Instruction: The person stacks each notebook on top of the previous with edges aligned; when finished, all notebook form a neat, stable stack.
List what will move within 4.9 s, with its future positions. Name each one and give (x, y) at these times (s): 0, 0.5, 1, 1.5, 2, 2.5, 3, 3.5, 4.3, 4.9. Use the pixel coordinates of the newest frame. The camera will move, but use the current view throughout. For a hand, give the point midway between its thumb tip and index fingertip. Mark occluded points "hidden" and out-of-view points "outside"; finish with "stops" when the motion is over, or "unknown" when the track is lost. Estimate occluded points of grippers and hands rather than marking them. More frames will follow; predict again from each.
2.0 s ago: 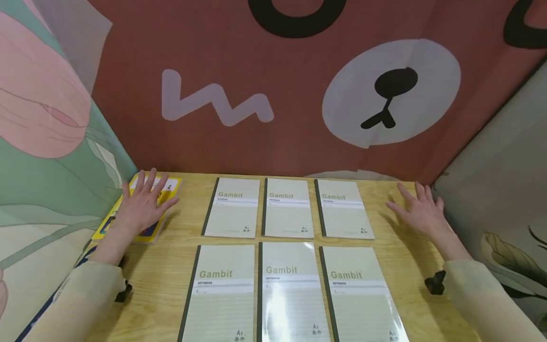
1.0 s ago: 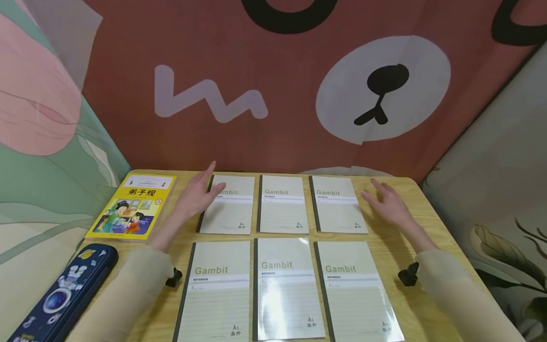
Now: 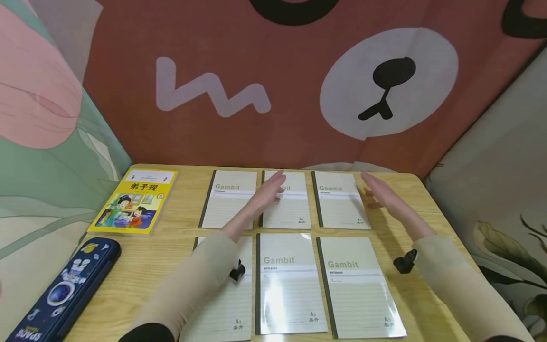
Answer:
Gambit notebook: (340, 199) (340, 199) (340, 199) (342, 198) (327, 191) (296, 193) (286, 195) stops
left hand: (286, 173) (310, 183) (315, 185) (318, 194) (303, 188) (275, 188) (266, 191) stops
right hand: (366, 173) (362, 178) (361, 185) (363, 191) (348, 184) (319, 188) (308, 190) stops

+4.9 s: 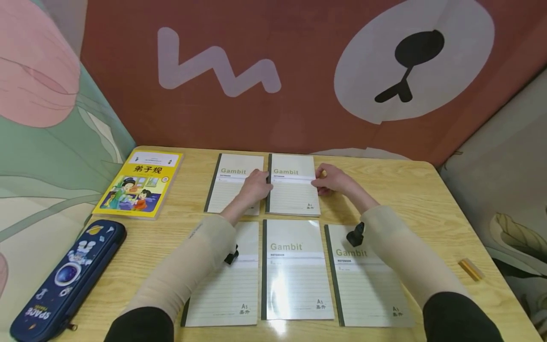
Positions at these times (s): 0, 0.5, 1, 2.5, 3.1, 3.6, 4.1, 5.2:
Gambit notebook: (232, 182) (232, 182) (232, 182) (233, 183) (265, 178) (290, 180) (293, 182) (293, 183)
left hand: (272, 179) (257, 161) (220, 153) (213, 176) (242, 166) (265, 168) (270, 172) (272, 172)
right hand: (317, 181) (312, 166) (278, 152) (259, 173) (293, 165) (315, 167) (319, 171) (319, 172)

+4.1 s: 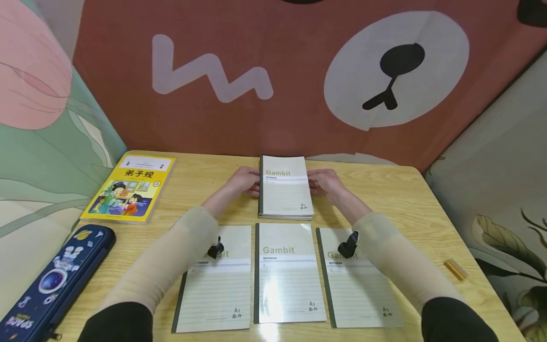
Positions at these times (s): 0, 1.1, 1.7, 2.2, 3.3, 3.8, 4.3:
left hand: (262, 175) (264, 176) (265, 177) (265, 178) (310, 203) (332, 230) (333, 233)
right hand: (310, 175) (310, 175) (310, 177) (310, 179) (366, 198) (375, 220) (374, 230)

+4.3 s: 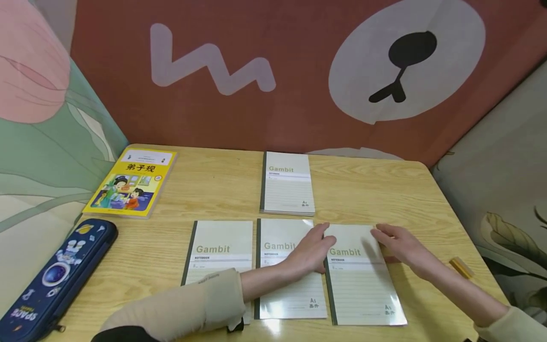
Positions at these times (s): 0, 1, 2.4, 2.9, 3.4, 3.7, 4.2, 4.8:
Gambit notebook: (361, 272) (360, 239) (291, 177) (288, 177) stops
left hand: (335, 231) (333, 212) (267, 162) (266, 164) stops
right hand: (378, 228) (381, 205) (326, 159) (322, 163) (319, 164) stops

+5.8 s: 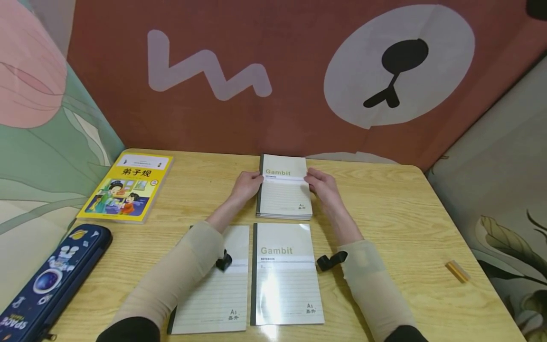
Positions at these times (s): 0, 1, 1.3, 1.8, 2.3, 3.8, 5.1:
Gambit notebook: (285, 272) (285, 272) (285, 272) (285, 272) (285, 272) (287, 232) (286, 177)
left hand: (263, 173) (256, 172) (255, 181) (261, 207) (262, 224) (257, 206) (259, 162)
right hand: (310, 172) (316, 176) (322, 183) (327, 204) (318, 230) (319, 205) (321, 163)

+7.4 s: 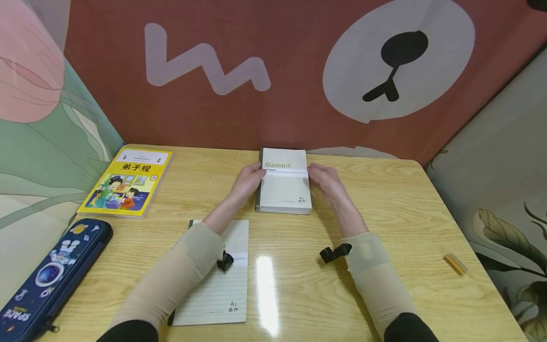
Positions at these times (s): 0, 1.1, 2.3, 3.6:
Gambit notebook: (216, 275) (216, 275) (216, 275) (212, 250)
left hand: (263, 165) (248, 161) (177, 214) (188, 220)
right hand: (312, 166) (315, 163) (248, 234) (247, 228)

